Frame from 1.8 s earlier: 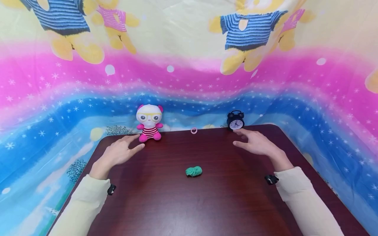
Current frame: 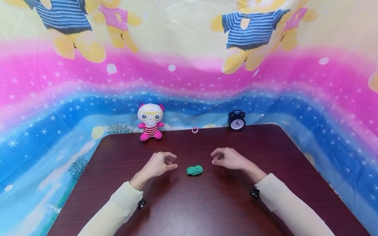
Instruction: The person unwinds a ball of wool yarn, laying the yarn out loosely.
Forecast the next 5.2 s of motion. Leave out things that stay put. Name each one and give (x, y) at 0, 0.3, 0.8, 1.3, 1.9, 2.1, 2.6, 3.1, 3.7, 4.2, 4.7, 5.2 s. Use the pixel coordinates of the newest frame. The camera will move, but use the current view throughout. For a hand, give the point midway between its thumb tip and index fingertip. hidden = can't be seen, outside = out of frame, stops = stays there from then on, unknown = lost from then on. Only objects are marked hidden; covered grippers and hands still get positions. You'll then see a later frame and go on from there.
green ball of yarn: (195, 170) (195, 170) (195, 170) (195, 170) (195, 171) (195, 169) (194, 163) (193, 160) stops
left hand: (179, 163) (182, 166) (187, 168) (189, 171) (191, 171) (192, 169) (193, 164) (192, 161) (193, 160) (194, 159) (192, 158) (191, 157)
right hand: (214, 160) (211, 163) (206, 167) (203, 170) (201, 171) (202, 168) (202, 162) (201, 158) (198, 158) (196, 158) (197, 157) (199, 155)

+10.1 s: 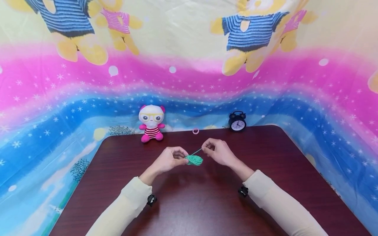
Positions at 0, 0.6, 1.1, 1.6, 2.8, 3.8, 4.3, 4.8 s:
green ball of yarn: (194, 160) (190, 161) (190, 159) (189, 157) (188, 161) (185, 158) (186, 158) (188, 159)
right hand: (204, 149) (208, 143) (213, 140) (218, 137) (228, 133) (235, 133) (232, 146) (224, 151)

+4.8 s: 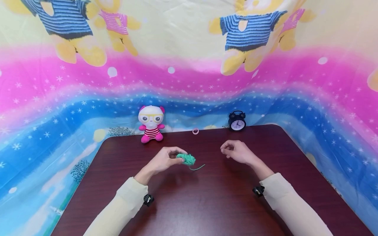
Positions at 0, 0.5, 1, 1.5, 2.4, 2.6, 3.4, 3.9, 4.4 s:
green ball of yarn: (187, 159) (188, 160) (189, 161) (190, 162) (188, 161) (187, 162) (184, 164) stops
left hand: (187, 158) (188, 159) (189, 160) (190, 160) (185, 161) (186, 161) (185, 163) (182, 165) (181, 165)
right hand: (224, 151) (209, 155) (202, 158) (196, 161) (207, 155) (211, 152) (225, 137) (235, 133) (245, 134)

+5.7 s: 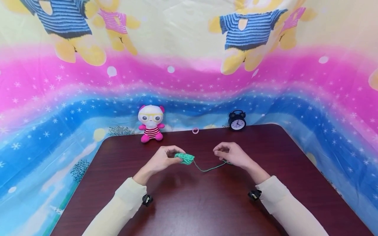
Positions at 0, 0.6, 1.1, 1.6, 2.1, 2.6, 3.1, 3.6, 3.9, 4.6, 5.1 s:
right hand: (217, 153) (200, 161) (197, 165) (206, 153) (214, 144) (217, 141) (222, 137) (231, 133) (236, 131) (247, 128) (249, 132)

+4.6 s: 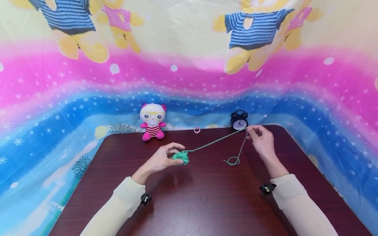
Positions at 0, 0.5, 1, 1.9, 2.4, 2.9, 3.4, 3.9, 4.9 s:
right hand: (250, 128) (251, 132) (241, 145) (206, 159) (198, 161) (196, 161) (208, 149) (222, 136) (248, 128)

